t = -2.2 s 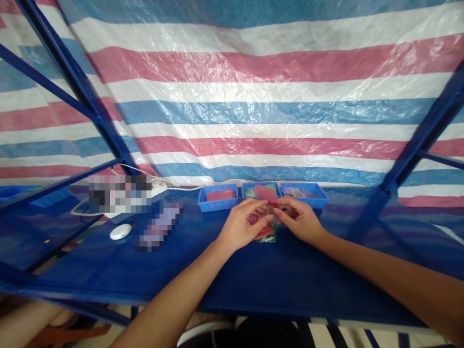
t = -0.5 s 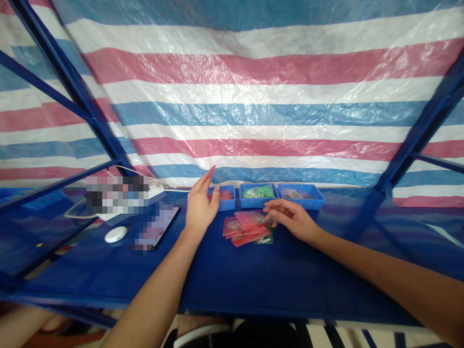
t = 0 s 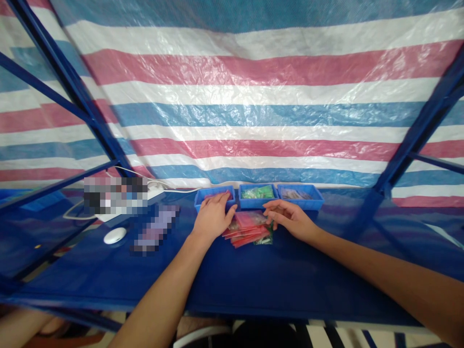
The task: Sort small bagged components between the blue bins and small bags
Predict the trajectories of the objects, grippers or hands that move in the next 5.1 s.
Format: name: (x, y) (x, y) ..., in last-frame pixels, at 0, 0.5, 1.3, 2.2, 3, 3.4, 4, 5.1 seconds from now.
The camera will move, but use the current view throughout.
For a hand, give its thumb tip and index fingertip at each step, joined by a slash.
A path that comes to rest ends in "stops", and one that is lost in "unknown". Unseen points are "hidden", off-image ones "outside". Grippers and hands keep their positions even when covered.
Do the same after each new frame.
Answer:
pink zip bag: (250, 219) (250, 219) (250, 219) (252, 222) (252, 219) (254, 215) (255, 213) (257, 212)
left hand: (236, 206)/(233, 194) (233, 203)/(235, 199) (235, 203)/(233, 203) (256, 228)/(262, 216) (255, 215)/(261, 213) (253, 211)/(255, 204) (249, 213)/(253, 209) (261, 221)/(260, 205)
right hand: (270, 215)/(265, 209) (270, 222)/(263, 216) (268, 241)/(261, 243) (268, 226)/(259, 216) (268, 229)/(261, 225) (270, 220)/(261, 216) (272, 218)/(265, 214) (270, 219)/(269, 214)

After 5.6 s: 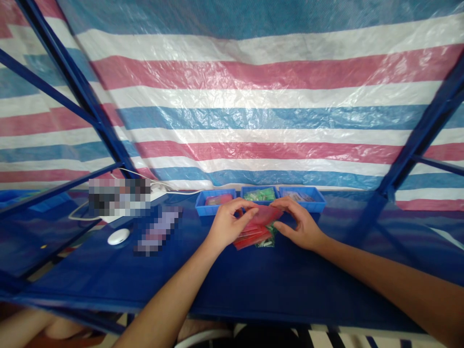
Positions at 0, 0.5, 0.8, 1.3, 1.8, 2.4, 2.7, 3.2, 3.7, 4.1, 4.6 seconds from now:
pink zip bag: (264, 215) (266, 215) (266, 214) (266, 214) (266, 214) (273, 202) (268, 206) (257, 215) (261, 222) (259, 215) (260, 207)
left hand: (257, 210)/(258, 209) (262, 214)/(262, 211) (262, 215)/(261, 217) (265, 220)/(264, 220) (266, 221)/(268, 219) (263, 215)/(261, 214) (254, 205)/(259, 205) (259, 214)/(259, 211) (261, 227)/(268, 218) (262, 216)/(259, 198) (262, 215)/(260, 206)
right hand: (275, 223)/(271, 208) (277, 218)/(274, 221) (275, 218)/(272, 219) (273, 221)/(269, 220) (273, 222)/(268, 220) (276, 212)/(276, 211) (276, 211)/(275, 211) (277, 215)/(271, 209) (274, 219)/(271, 202) (273, 226)/(270, 221) (274, 219)/(276, 217)

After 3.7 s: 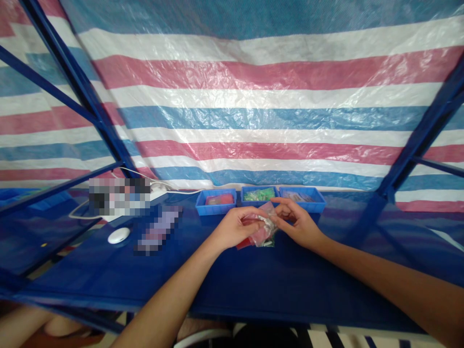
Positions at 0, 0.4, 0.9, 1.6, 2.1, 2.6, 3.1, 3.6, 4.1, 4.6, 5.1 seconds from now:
pink zip bag: (262, 221) (260, 215) (260, 207) (260, 206) (259, 206) (263, 205) (227, 186) (221, 191) (220, 198) stops
left hand: (262, 226)/(268, 218) (263, 216)/(260, 198) (263, 215)/(260, 206) (267, 220)/(271, 210) (256, 207)/(254, 196) (261, 217)/(255, 202) (237, 198)/(225, 180) (236, 202)/(216, 185) (227, 205)/(216, 207) (231, 205)/(224, 203) (259, 222)/(261, 214)
right hand: (274, 219)/(271, 202) (273, 225)/(271, 221) (275, 218)/(276, 217) (269, 231)/(263, 218) (274, 220)/(267, 214) (275, 218)/(268, 204) (275, 216)/(272, 202) (274, 217)/(270, 203) (274, 218)/(270, 205) (270, 229)/(259, 224) (272, 230)/(260, 222)

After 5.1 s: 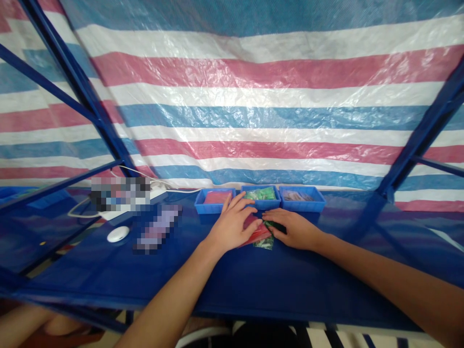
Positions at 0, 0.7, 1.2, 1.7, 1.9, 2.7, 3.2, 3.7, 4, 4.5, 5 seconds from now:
green component bag: (271, 224) (271, 220) (272, 221) (274, 220) (272, 220) (279, 211) (274, 207) (274, 203) (274, 204) (276, 199) (269, 198)
green component bag: (265, 243) (265, 242) (264, 245) (259, 251) stops
pink zip bag: (249, 223) hidden hidden hidden hidden (229, 226) stops
left hand: (259, 221)/(261, 214) (266, 225)/(268, 225) (269, 227)/(265, 233) (268, 221)/(262, 234) (268, 223)/(261, 233) (279, 214)/(278, 217) (273, 214)/(279, 200) (272, 208)/(270, 194) (273, 210)/(271, 199) (272, 210)/(274, 202) (270, 206)/(268, 206)
right hand: (272, 229)/(260, 221) (279, 220)/(268, 212) (280, 222)/(266, 217) (281, 222)/(268, 218) (282, 221)/(267, 216) (278, 216)/(273, 212) (280, 209)/(276, 203) (279, 209)/(281, 202) (279, 209)/(281, 202) (278, 207)/(284, 202) (282, 205)/(281, 199)

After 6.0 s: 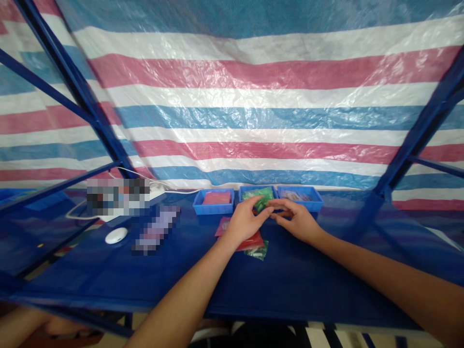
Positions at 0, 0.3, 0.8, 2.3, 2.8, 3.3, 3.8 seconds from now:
left hand: (271, 210)/(270, 199) (269, 209)/(270, 199) (268, 206)/(264, 199) (262, 206)/(271, 204) (262, 210)/(270, 208) (270, 211)/(270, 216) (264, 208)/(265, 199)
right hand: (274, 218)/(269, 204) (277, 209)/(276, 197) (278, 207)/(281, 206) (281, 207)/(277, 207) (283, 206)/(278, 209) (278, 208)/(274, 211) (276, 209)/(277, 201)

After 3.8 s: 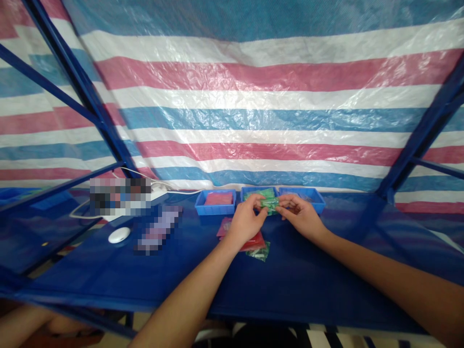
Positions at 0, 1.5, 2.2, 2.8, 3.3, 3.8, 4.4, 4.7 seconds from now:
green component bag: (269, 204) (267, 202) (264, 196) stops
left hand: (266, 209)/(267, 200) (269, 209)/(272, 213) (255, 201)/(262, 195) (259, 207)/(261, 194) (258, 202)/(260, 188) (266, 203)/(268, 188) (264, 199)/(267, 190) (250, 186)/(255, 185)
right hand: (278, 210)/(279, 202) (281, 209)/(275, 209) (276, 214)/(270, 211) (270, 246)/(259, 239) (269, 252)/(254, 237) (270, 265)/(252, 241) (269, 268)/(249, 236) (270, 264)/(251, 234)

